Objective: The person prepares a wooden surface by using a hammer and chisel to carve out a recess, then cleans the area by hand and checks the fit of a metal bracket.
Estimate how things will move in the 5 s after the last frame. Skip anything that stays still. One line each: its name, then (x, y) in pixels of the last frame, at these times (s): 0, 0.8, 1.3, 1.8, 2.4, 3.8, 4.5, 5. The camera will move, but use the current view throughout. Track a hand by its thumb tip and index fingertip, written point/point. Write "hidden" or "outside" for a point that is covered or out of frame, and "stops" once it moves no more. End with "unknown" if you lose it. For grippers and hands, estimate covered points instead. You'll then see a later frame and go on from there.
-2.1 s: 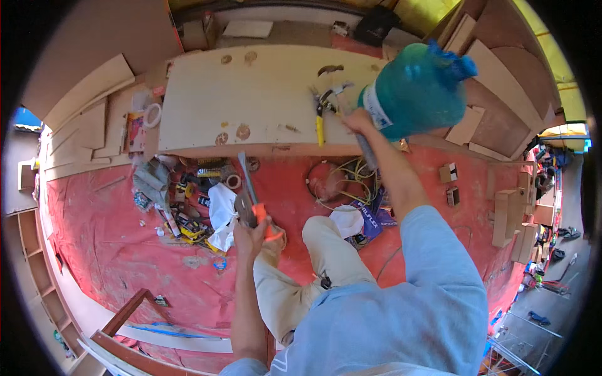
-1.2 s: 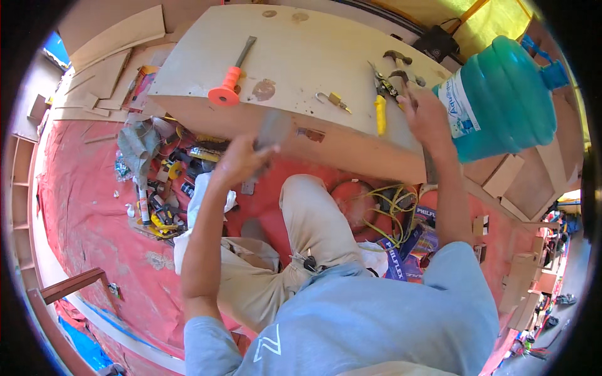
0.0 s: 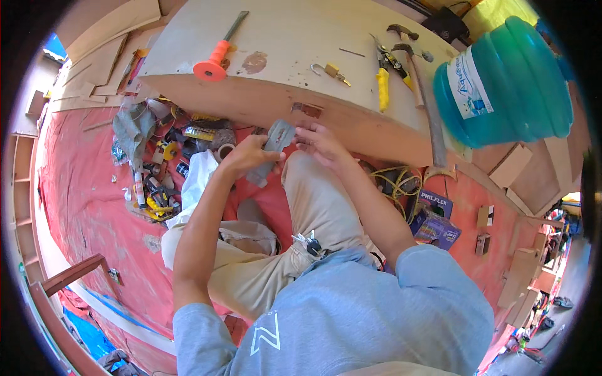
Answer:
bent gray metal bracket: (274, 146) (275, 103) (290, 100) (285, 111) (277, 113) (257, 102) (284, 81) (249, 94)
left hand: (284, 158)/(280, 158) (259, 108)/(265, 104) (276, 109)/(286, 90) (267, 122)/(278, 100) (263, 121)/(269, 91) (274, 110)/(263, 100) (301, 99)/(273, 85) (262, 106)/(256, 101)
right hand: (298, 129)/(296, 125) (293, 119)/(296, 119) (294, 114)/(302, 116) (298, 116)/(300, 111) (293, 118)/(299, 123) (292, 128)/(286, 124) (295, 120)/(297, 115) (300, 152)/(305, 133)

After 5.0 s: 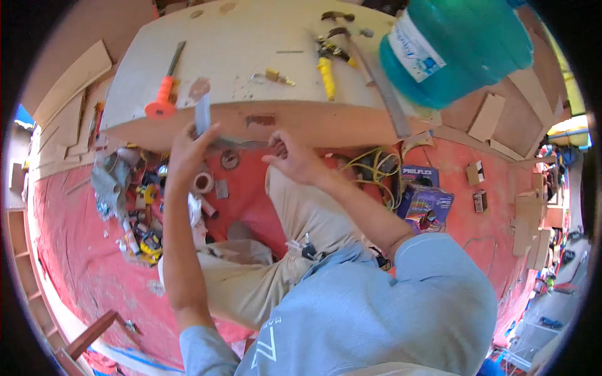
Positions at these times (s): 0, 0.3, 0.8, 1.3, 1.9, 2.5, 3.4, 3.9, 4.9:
bent gray metal bracket: (204, 120) (225, 110) (226, 81) stops
claw hammer with gray handle: (378, 79) (378, 79) (371, 75) (391, 78) (391, 83) (367, 59) (390, 86) (368, 66) (385, 81)
claw hammer with light wooden handle: (356, 52) (356, 52) (356, 52) (356, 52) (356, 52) (353, 42) (377, 12) (354, 55) (386, 46)
white plastic bag: (195, 211) (195, 211) (195, 211) (195, 211) (195, 211) (184, 222) (190, 224) (191, 222) (179, 226)
left hand: (218, 128)/(214, 125) (210, 124)/(198, 103) (204, 92)/(189, 79) (293, 123)/(290, 114) (325, 96)/(316, 77) (178, 190)/(171, 179) (187, 200)/(180, 188) (191, 189)/(183, 178) (147, 216)/(144, 212)
right hand: (269, 162)/(268, 143) (260, 115)/(266, 84) (362, 87)/(370, 59) (379, 83)/(384, 58) (382, 96)/(387, 66) (371, 76)/(364, 52) (368, 57)/(371, 48) (381, 90)/(382, 68) (391, 97)/(392, 90)

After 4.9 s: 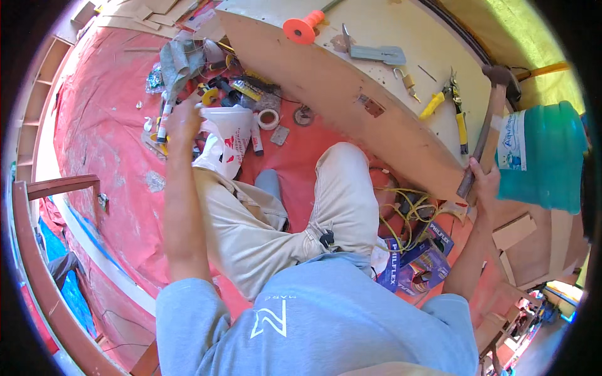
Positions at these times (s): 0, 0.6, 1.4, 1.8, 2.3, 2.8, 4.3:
claw hammer with gray handle: (480, 146) (414, 87) (415, 68) (401, 58) stops
claw hammer with light wooden handle: (495, 122) (411, 49) (417, 60) (407, 47) (412, 56) (472, 82) (462, 97)
left hand: (198, 111)/(197, 106) (173, 122)/(170, 121) (208, 106)/(207, 104) (220, 103)/(217, 100) (227, 99)/(225, 91) (225, 111)/(222, 103) (231, 214)/(230, 212)
right hand: (471, 159)/(473, 154) (408, 87)/(411, 84) (406, 73)/(412, 77) (401, 65)/(405, 56) (416, 89)/(419, 74) (459, 98)/(470, 88) (405, 99)/(409, 81)

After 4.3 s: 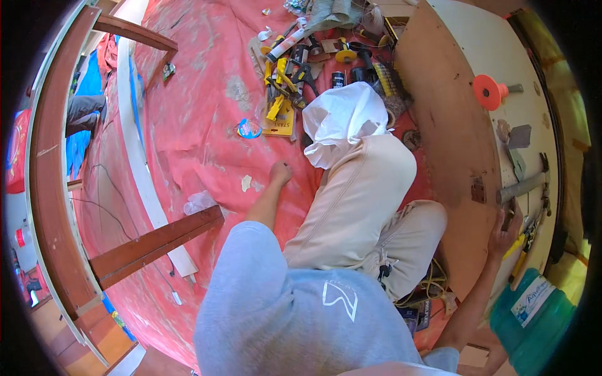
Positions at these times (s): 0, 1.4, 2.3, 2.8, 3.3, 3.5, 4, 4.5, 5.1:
white plastic bag: (343, 120) (343, 120) (343, 120) (345, 126) (325, 105) (300, 80) (325, 77) (312, 87) (312, 87)
left hand: (288, 168)/(288, 165) (338, 79)/(334, 72) (337, 98)/(328, 86) (332, 149)/(345, 133) (302, 53)/(303, 61) (271, 33)/(273, 42) (317, 81)/(314, 74) (358, 138)/(357, 135) (377, 108)/(373, 104)
right hand: (503, 210)/(515, 201) (492, 222)/(512, 211) (494, 224)/(513, 211) (492, 221)/(513, 208) (495, 220)/(513, 206) (495, 220)/(514, 206) (496, 219)/(514, 206) (496, 221)/(513, 207) (493, 225)/(512, 208)

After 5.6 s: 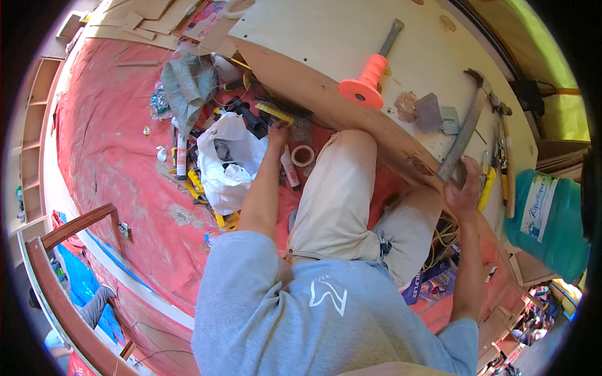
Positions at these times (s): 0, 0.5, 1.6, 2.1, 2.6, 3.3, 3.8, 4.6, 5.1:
chisel with orange grip: (374, 68) (374, 68) (374, 68) (374, 68) (344, 45) (434, 73) (423, 82) (461, 130) (467, 134)
bent gray metal bracket: (435, 116) (435, 116) (435, 116) (435, 116) (435, 116) (435, 116) (446, 94) (521, 103) (517, 109)
left hand: (288, 123)/(288, 122) (269, 143)/(263, 134) (254, 89)/(250, 89) (285, 39)/(281, 32) (362, 21)/(356, 19) (427, 4)/(414, 39) (446, 33)/(424, 64) (500, 100)/(503, 95) (488, 124)/(496, 90)
right hand: (455, 181)/(465, 158) (450, 178)/(462, 156) (442, 182)/(460, 161) (437, 182)/(456, 159) (437, 172)/(452, 151) (469, 154)/(474, 136) (430, 111)/(436, 97) (544, 142)/(546, 117) (540, 145)/(540, 118)

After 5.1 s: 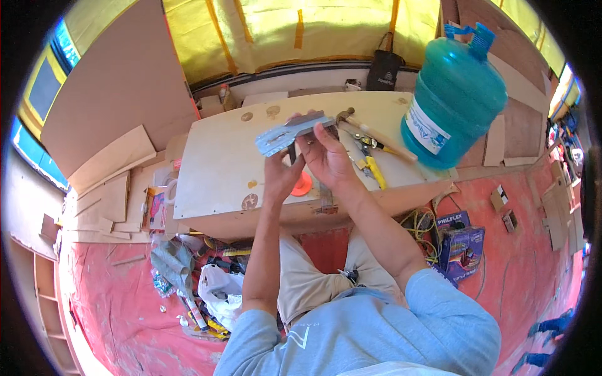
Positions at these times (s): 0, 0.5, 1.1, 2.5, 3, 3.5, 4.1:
bent gray metal bracket: (293, 133) (283, 133) (287, 131) (276, 137) (275, 139) (282, 139) (283, 140)
left hand: (304, 154)/(292, 132) (283, 153)/(262, 129) (266, 147)/(260, 134) (278, 155)/(263, 127) (275, 156)/(262, 121) (283, 156)/(268, 126) (287, 156)/(268, 127)
right hand: (320, 126)/(310, 112) (310, 125)/(299, 114) (327, 134)/(327, 100) (275, 162)/(274, 153) (281, 164)/(279, 156) (282, 168)/(279, 158) (282, 170)/(278, 157)

